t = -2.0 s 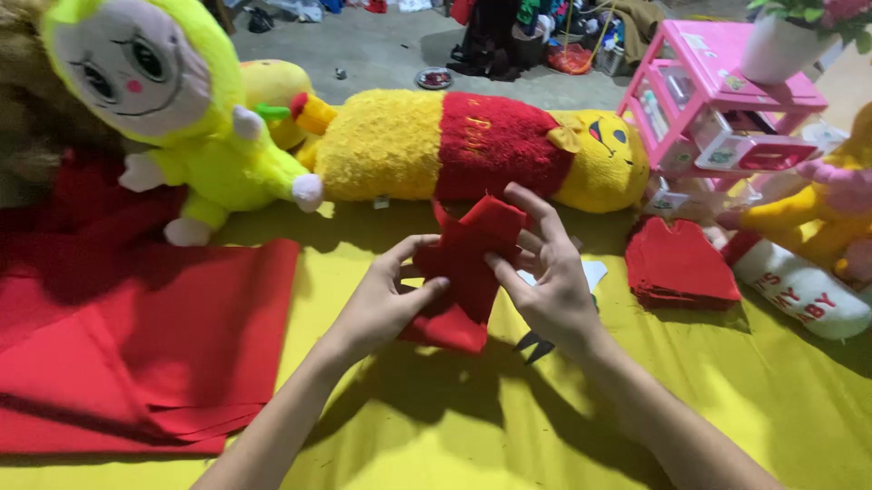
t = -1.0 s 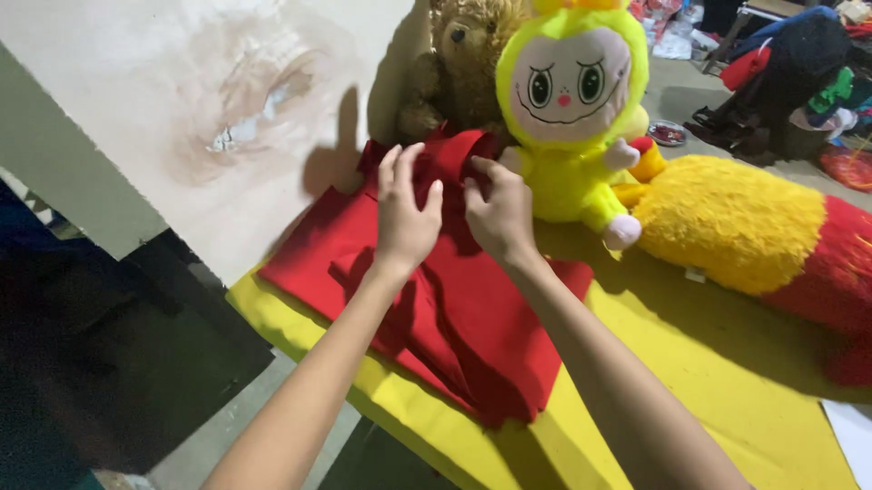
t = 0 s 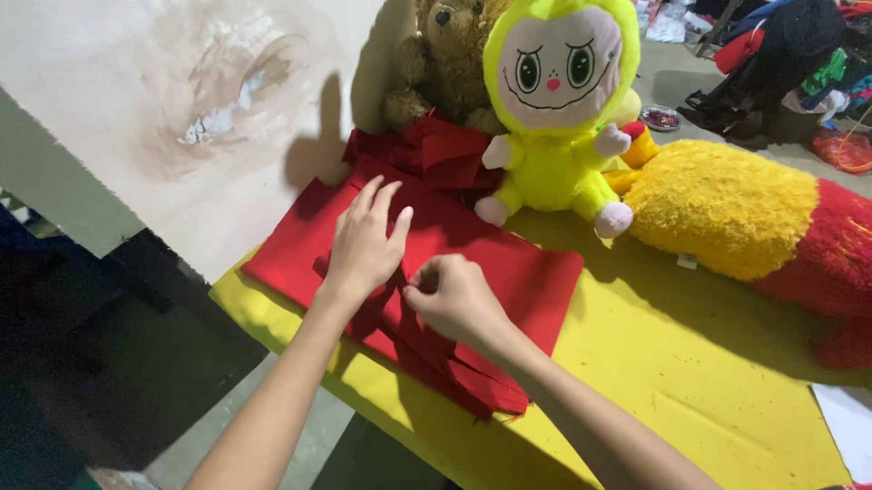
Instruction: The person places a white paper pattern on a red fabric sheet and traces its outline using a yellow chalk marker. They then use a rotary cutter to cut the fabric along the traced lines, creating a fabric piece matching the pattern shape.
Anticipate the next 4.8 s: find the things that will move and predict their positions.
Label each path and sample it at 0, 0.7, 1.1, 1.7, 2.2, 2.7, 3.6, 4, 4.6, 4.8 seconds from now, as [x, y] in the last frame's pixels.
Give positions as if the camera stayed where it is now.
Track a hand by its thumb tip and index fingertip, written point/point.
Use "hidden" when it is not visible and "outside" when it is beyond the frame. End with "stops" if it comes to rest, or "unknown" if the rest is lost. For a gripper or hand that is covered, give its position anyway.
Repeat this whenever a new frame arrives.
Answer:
large red fabric sheet: [443, 293] [464, 295] [575, 349] [605, 364] [624, 363] stops
white paper pattern: [847, 429] [847, 429] [847, 429] [847, 429] [847, 429] [847, 429] outside [868, 474] outside outside
left hand: [409, 211]/[400, 185] [414, 258]/[410, 256] [583, 293]/[550, 291] [720, 356]/[723, 323] outside/[826, 423] outside/[822, 419] outside/[842, 429] outside/[870, 386] outside/[841, 474] outside/[833, 469]
right hand: [403, 303]/[411, 297] [492, 256]/[496, 275] [688, 406]/[676, 411] [860, 412]/[820, 397] outside outside outside outside outside outside

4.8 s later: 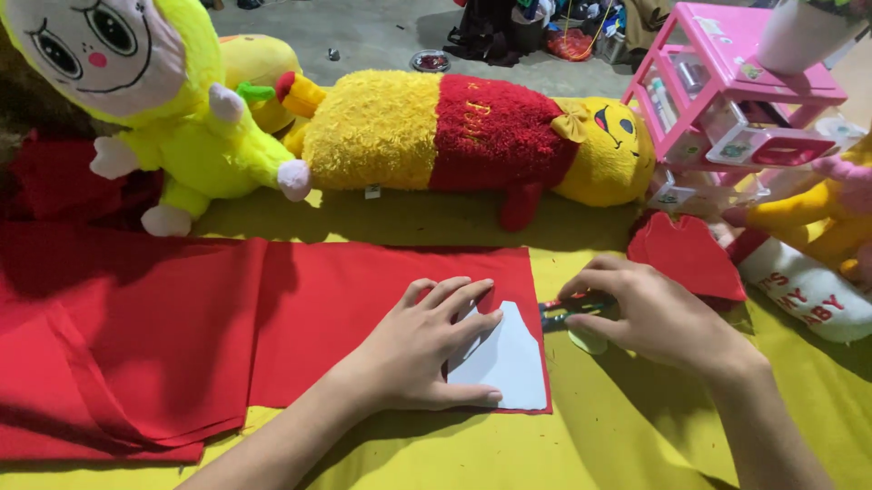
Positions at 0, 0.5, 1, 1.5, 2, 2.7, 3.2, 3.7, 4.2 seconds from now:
white paper pattern: [499, 359] [508, 359] [511, 358] [498, 318] [509, 364] stops
yellow tailor's chalk: [586, 339] [586, 333] [587, 329] [562, 294] [549, 291] [540, 300] [538, 303] [533, 307] [520, 305]
red and green thread snips: [574, 309] [606, 268] stops
left hand: [497, 401]/[499, 317] [508, 402]/[518, 353] [507, 404]/[525, 353] [502, 359]/[498, 294] [513, 404]/[496, 347] [509, 401]/[506, 347] [504, 405]/[516, 349] stops
right hand: [569, 324]/[563, 303] [590, 351]/[583, 312] [582, 343]/[602, 328] [556, 306]/[554, 283] [555, 305]/[559, 289] [542, 311]/[543, 305] [540, 314]/[537, 301] [538, 310]/[526, 304] [524, 311]/[518, 300]

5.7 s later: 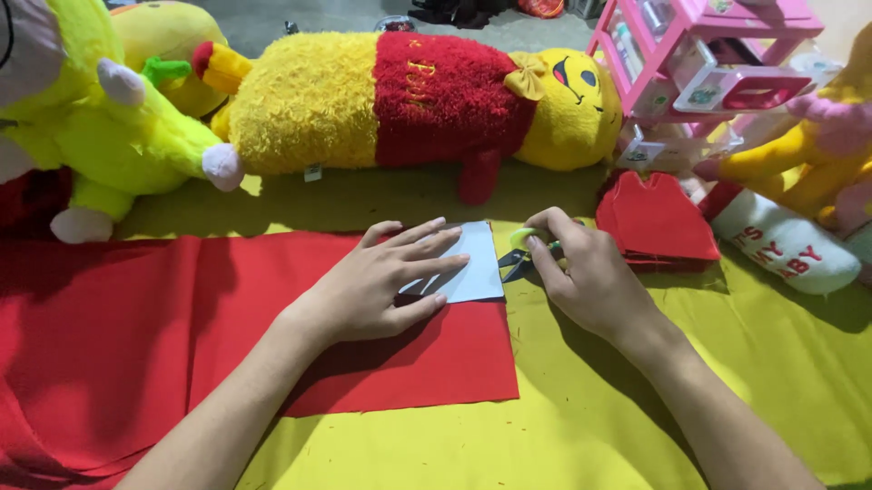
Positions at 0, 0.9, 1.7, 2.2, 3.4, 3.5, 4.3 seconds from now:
yellow tailor's chalk: [523, 238] [525, 223] [499, 285] [494, 291] [473, 291] [488, 260] [492, 295]
red and green thread snips: [527, 257] [520, 236] [532, 222] stops
right hand: [530, 241]/[524, 232] [534, 227]/[527, 216] [511, 288]/[500, 281] [503, 300]/[487, 286] [488, 296]/[471, 288] [499, 263]/[485, 252] [503, 303]/[492, 291]

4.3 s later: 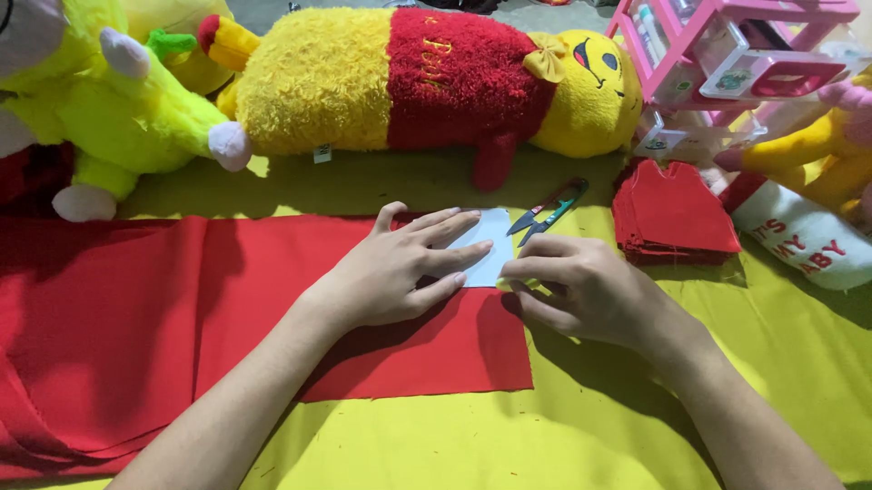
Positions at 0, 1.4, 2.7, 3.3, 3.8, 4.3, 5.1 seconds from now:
white paper pattern: [473, 250] [487, 344] [484, 340] [483, 342] [483, 342] [483, 342] [485, 349]
yellow tailor's chalk: [507, 283] [517, 249] [515, 253] [540, 240] stops
left hand: [461, 279]/[488, 252] [477, 380]/[498, 338] [474, 379]/[495, 339] [474, 387]/[496, 343] [396, 252]/[371, 206] [375, 231]/[380, 217] [487, 363]/[489, 322]
right hand: [517, 292]/[507, 280] [516, 252]/[511, 250] [514, 253]/[509, 251] [512, 248]/[498, 208] [501, 253]/[487, 231] [507, 248]/[502, 201] [525, 235]/[520, 213]

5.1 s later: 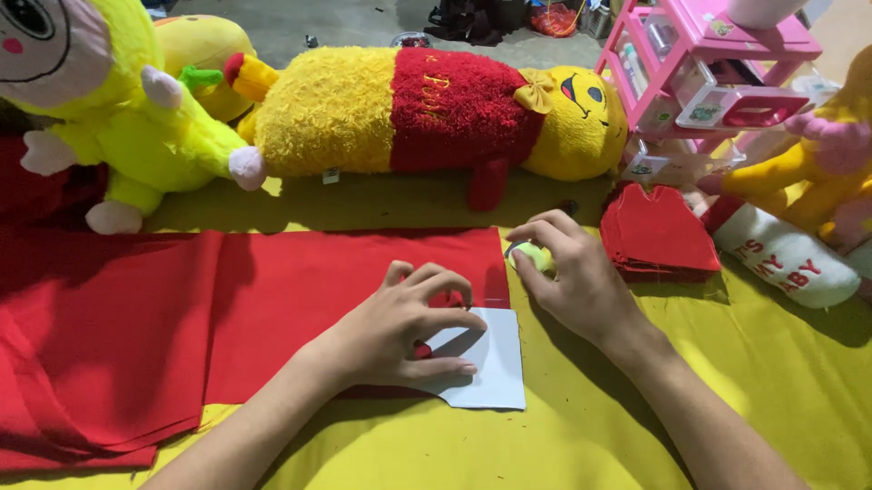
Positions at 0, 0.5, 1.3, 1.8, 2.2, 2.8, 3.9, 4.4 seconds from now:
yellow tailor's chalk: [527, 256] [527, 256] [530, 252] [505, 283] [503, 289] [483, 284] [464, 287] [437, 288]
left hand: [475, 370]/[478, 332] [481, 353]/[479, 331] [453, 359]/[472, 319] [452, 369]/[466, 330] [454, 380]/[476, 328] [455, 387]/[475, 329] stops
right hand: [514, 253]/[509, 233] [538, 246]/[524, 227] [525, 268]/[539, 255] [507, 301]/[520, 286] [504, 306]/[515, 287] [492, 290]/[488, 283] [478, 295]/[470, 283] [460, 293]/[450, 284]

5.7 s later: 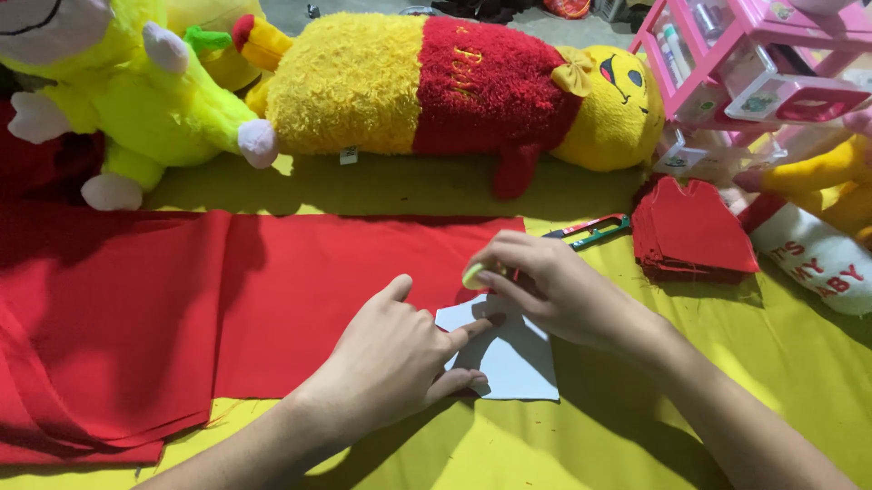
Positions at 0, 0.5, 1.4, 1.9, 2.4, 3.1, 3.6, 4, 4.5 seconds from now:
yellow tailor's chalk: [476, 276] [489, 284] [474, 284] [473, 294] [451, 315] [470, 292] [451, 298] [432, 298] [483, 270]
left hand: [487, 382]/[483, 319] [484, 385]/[493, 317] [485, 382]/[487, 318] [479, 377]/[473, 327] [483, 383]/[437, 353] [471, 372]/[467, 333] [483, 379]/[445, 346] [478, 376]/[430, 358] [489, 384]/[496, 313]
right hand: [480, 276]/[471, 281] [496, 293]/[484, 285] [487, 298]/[469, 283] [483, 299]/[465, 301] [453, 302]/[446, 306] [475, 293]/[465, 296] [462, 300]/[448, 299] [441, 307]/[424, 295] [487, 266]/[476, 269]

